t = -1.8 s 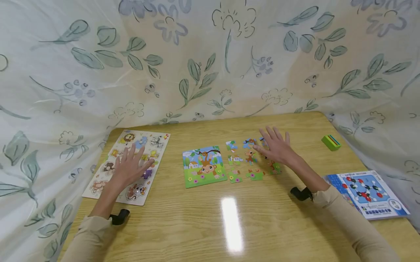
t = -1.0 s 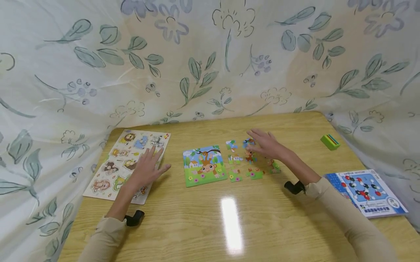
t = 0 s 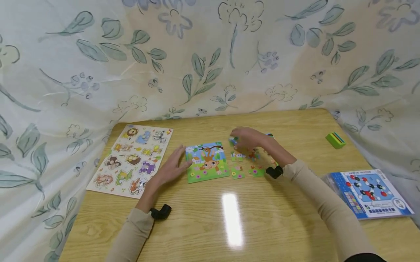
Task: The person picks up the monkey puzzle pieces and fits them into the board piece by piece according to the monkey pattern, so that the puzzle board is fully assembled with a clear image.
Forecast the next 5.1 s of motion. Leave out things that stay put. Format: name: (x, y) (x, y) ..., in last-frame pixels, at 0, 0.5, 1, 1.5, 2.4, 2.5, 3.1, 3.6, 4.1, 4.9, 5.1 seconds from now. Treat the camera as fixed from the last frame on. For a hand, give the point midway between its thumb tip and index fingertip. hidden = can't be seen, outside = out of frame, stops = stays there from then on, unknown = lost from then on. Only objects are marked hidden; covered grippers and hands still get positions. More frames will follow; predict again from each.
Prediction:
blue puzzle piece with cloud and green leaves: (234, 141) (234, 141) (234, 141) (234, 143) (234, 143) (234, 143) (232, 140) (224, 142) (205, 151) (192, 152) (192, 152)
right hand: (234, 140) (238, 136) (237, 138) (236, 145) (237, 146) (237, 146) (235, 143) (227, 146) (205, 153) (196, 156) (195, 155)

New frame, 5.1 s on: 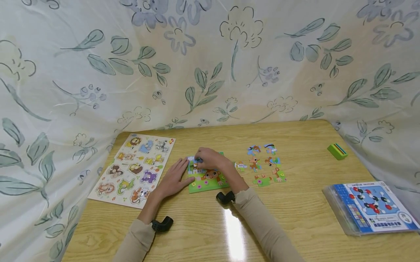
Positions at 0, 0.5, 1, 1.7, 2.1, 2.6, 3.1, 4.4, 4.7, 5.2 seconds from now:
right hand: (197, 163) (197, 165) (197, 166) (196, 165) (202, 159) (247, 147) (254, 148) (253, 151) stops

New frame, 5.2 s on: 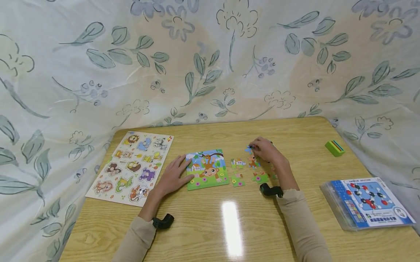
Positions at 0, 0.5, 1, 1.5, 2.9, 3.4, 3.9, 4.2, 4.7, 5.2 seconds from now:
blue puzzle piece with branch and monkey tail: (251, 148) (250, 147) (249, 144) (242, 142) (200, 155) stops
right hand: (252, 149) (253, 147) (251, 143) (245, 141) (203, 153) (201, 156) stops

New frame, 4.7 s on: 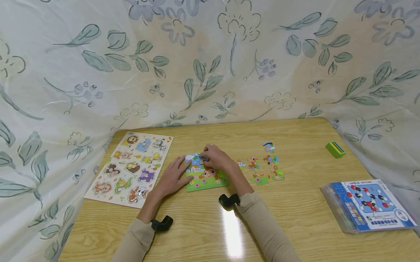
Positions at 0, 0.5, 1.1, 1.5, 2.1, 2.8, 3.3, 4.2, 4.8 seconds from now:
right hand: (201, 160) (202, 161) (202, 162) (202, 162) (202, 162) (202, 162) (208, 155) (274, 143) (270, 144)

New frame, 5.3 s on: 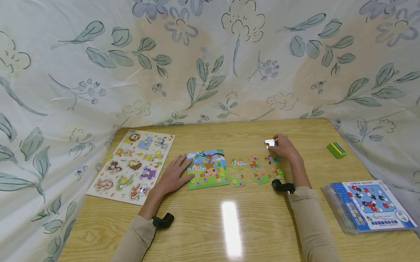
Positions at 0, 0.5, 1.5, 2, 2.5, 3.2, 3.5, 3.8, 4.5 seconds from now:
blue puzzle piece with curved branch tip: (270, 143) (251, 139) (217, 154) stops
right hand: (273, 143) (253, 138) (217, 153) (217, 154) (216, 156) (214, 159) (214, 160) stops

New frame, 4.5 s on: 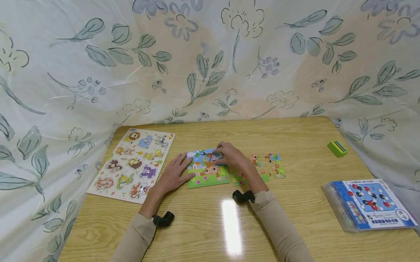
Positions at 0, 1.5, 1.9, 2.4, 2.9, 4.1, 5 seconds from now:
right hand: (214, 160) (214, 158) (217, 152) (237, 158) (237, 163) stops

